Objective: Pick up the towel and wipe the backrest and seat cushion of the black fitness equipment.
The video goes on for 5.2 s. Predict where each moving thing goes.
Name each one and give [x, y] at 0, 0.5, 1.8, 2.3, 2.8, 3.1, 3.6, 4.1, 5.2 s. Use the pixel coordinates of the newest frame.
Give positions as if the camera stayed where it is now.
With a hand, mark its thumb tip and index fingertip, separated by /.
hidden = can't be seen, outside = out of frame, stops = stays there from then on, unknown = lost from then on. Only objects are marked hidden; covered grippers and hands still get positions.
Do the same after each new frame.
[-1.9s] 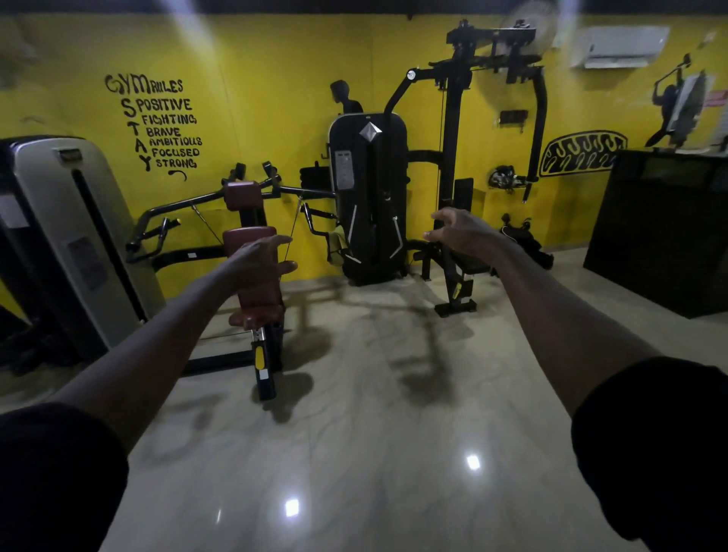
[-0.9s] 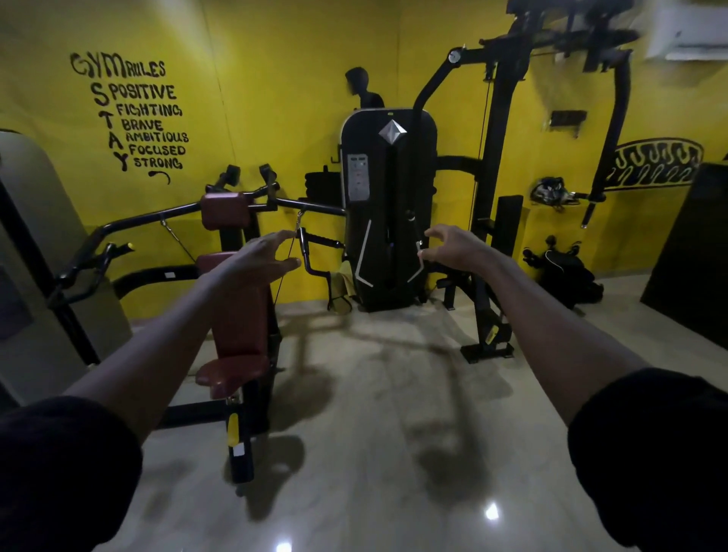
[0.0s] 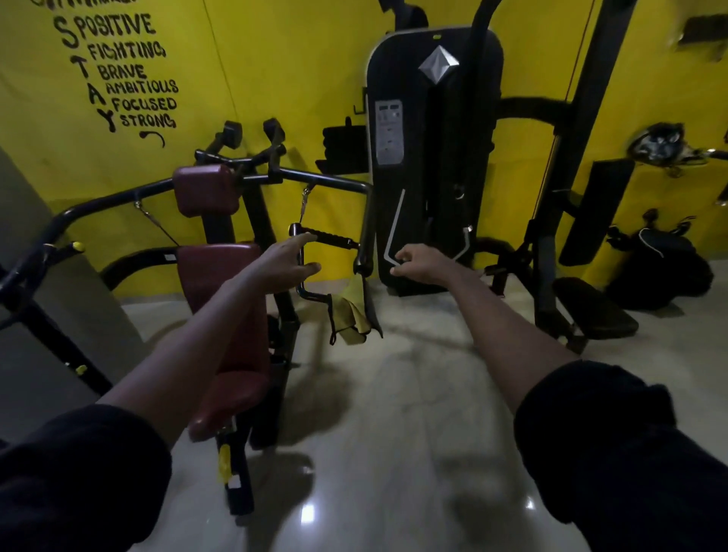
yellow-green and gray towel: [353, 312] [353, 312] [520, 242] [583, 213] [623, 178] [645, 192] [627, 195] [622, 211] [621, 181]
left hand: [317, 266]/[314, 235] [322, 243]/[317, 222] [476, 196]/[476, 190] unknown
right hand: [390, 274]/[396, 264] [361, 294]/[369, 298] [541, 171]/[537, 176] [613, 143]/[607, 149] [656, 113]/[647, 119] [696, 117]/[687, 121] [705, 153]/[704, 153] [698, 177]/[699, 186] [636, 157]/[639, 149]

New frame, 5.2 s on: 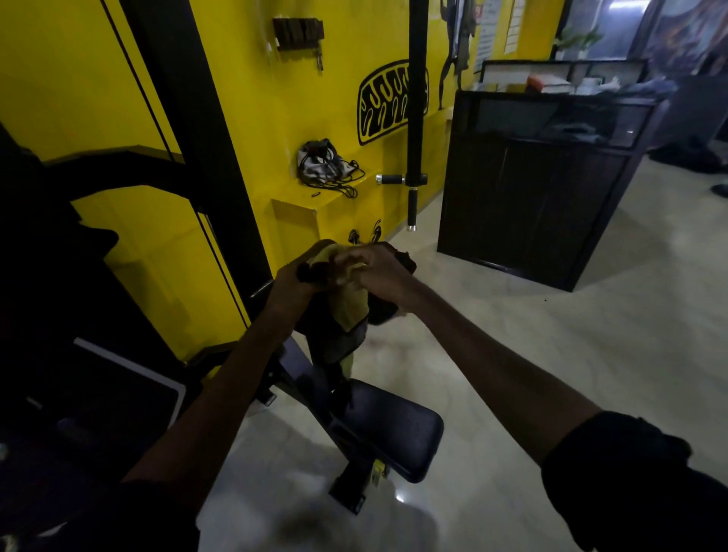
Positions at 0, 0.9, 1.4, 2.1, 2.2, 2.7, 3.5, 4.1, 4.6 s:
yellow-green and gray towel: [344, 302] [347, 292] [359, 354] [328, 270] [326, 272] [312, 274] [309, 283] [326, 307] [343, 277]
left hand: [333, 281]/[330, 260] [324, 271]/[341, 274] [338, 311]/[343, 296] [292, 270]/[297, 256] [290, 271]/[297, 255] [282, 261]/[294, 266] [274, 240]/[298, 259] [299, 263]/[309, 254] [313, 260]/[314, 241]
right hand: [349, 276]/[343, 257] [337, 324]/[331, 297] [344, 331]/[349, 309] [309, 281]/[321, 247] [312, 279]/[320, 246] [300, 279]/[307, 256] [290, 289]/[304, 264] [315, 307]/[335, 290] [341, 259]/[345, 259]

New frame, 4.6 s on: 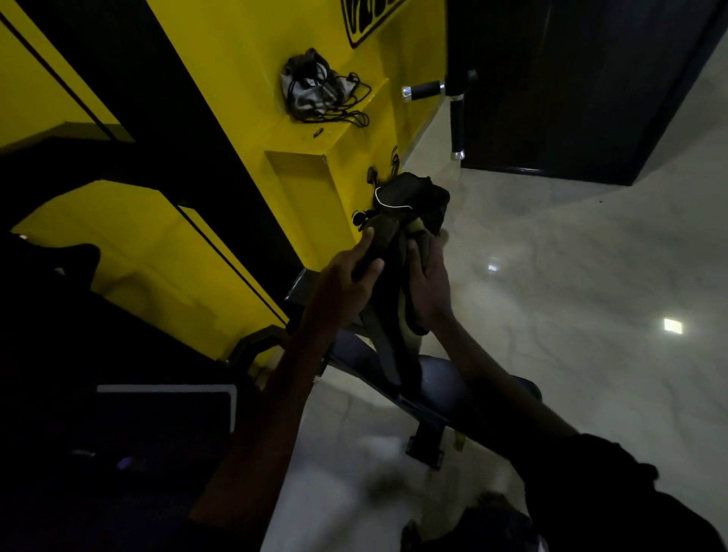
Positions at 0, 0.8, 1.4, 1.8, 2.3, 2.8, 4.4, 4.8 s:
yellow-green and gray towel: [416, 267] [421, 269] [414, 272] [423, 296] [426, 313] [435, 335] hidden [414, 351]
left hand: [375, 258]/[367, 225] [386, 253]/[365, 228] [386, 261]/[346, 249] [399, 298]/[359, 300] [388, 312]/[355, 306] [411, 320]/[365, 326] unknown
right hand: [412, 245]/[411, 237] [408, 236]/[403, 230] [403, 282]/[416, 252] [413, 295]/[417, 271] [423, 298]/[413, 290] [429, 316]/[420, 315] unknown

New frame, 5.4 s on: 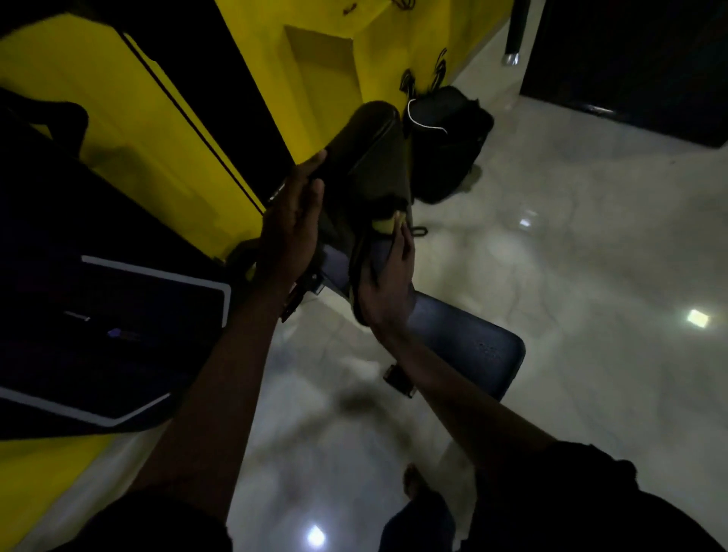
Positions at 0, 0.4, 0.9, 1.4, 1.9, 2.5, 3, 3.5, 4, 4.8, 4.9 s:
yellow-green and gray towel: [379, 259] [377, 257] [368, 266] [387, 283] [391, 298] [394, 306] [392, 313] [395, 315] [379, 330] [415, 287] [416, 281]
left hand: [317, 183]/[318, 154] [316, 184]/[316, 160] [308, 184]/[319, 162] [335, 215]/[314, 186] [367, 255]/[345, 228] [380, 265]/[344, 236] [376, 273]/[343, 249] [391, 283]/[355, 261] [388, 282]/[351, 261] [391, 283]/[347, 270] [391, 281]/[347, 269]
right hand: [364, 241]/[395, 211] [356, 245]/[389, 210] [355, 275]/[344, 240] [362, 296]/[358, 271] [386, 308]/[374, 283] [392, 298]/[405, 278] [396, 293]/[407, 288] [407, 294]/[414, 287] [407, 310]/[384, 312] [417, 270]/[416, 261] [417, 267]/[415, 258]

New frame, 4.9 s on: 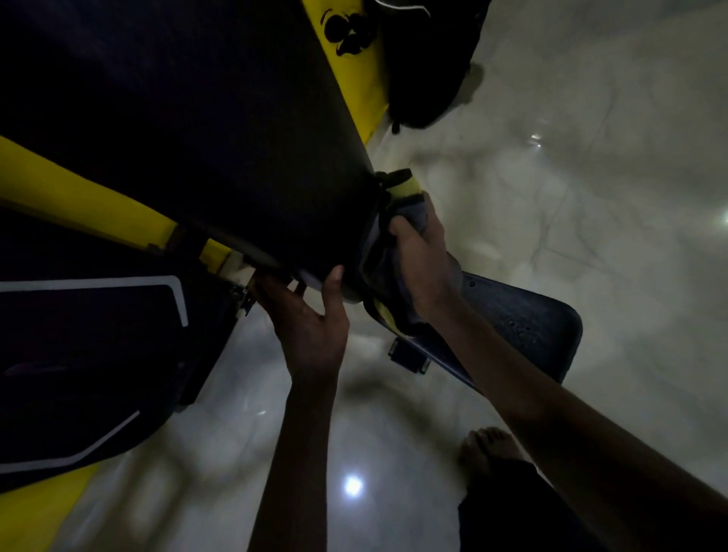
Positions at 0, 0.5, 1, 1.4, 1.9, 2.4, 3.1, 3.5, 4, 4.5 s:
yellow-green and gray towel: [394, 253] [404, 254] [406, 245] [407, 241] [423, 252] [481, 295] [446, 293] [436, 300] [419, 321] [467, 315]
left hand: [339, 268]/[264, 254] [338, 267]/[273, 248] [350, 254]/[280, 251] [343, 249]/[277, 264] [343, 258]/[274, 270] [393, 334]/[362, 329] [477, 376]/[433, 366] [476, 378]/[436, 366] [490, 390]/[464, 369] [490, 390]/[470, 369]
right hand: [392, 227]/[388, 211] [403, 226]/[404, 220] [386, 217]/[392, 206] [390, 214]/[389, 194] [406, 232]/[404, 220] [443, 303]/[448, 271] [432, 315]/[421, 268] [414, 320]/[399, 288] [407, 348]/[384, 330] [435, 342]/[426, 300]

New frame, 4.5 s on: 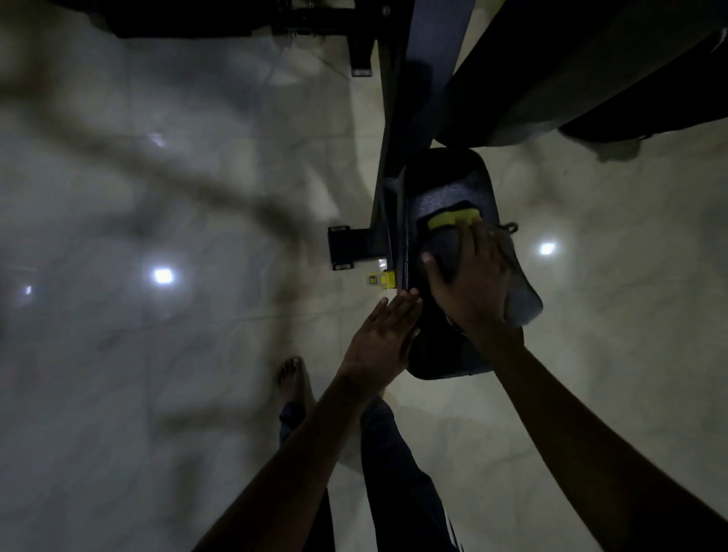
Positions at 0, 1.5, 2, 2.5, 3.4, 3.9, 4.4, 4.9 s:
yellow-green and gray towel: [472, 267] [482, 227] [492, 259] [509, 304] [505, 308] [473, 280] [435, 226] [432, 254]
left hand: [414, 328]/[417, 301] [422, 248]/[418, 218] [433, 240]/[429, 216] [432, 240]/[429, 214] [423, 334]/[407, 298] [420, 347]/[405, 306] [418, 366]/[396, 333] [389, 376]/[395, 341]
right hand: [427, 254]/[459, 221] [461, 196]/[492, 175] [479, 229]/[497, 214] [495, 277]/[516, 260] [473, 295]/[492, 255] [427, 274]/[431, 234] [392, 242]/[396, 206] [388, 275]/[396, 245]

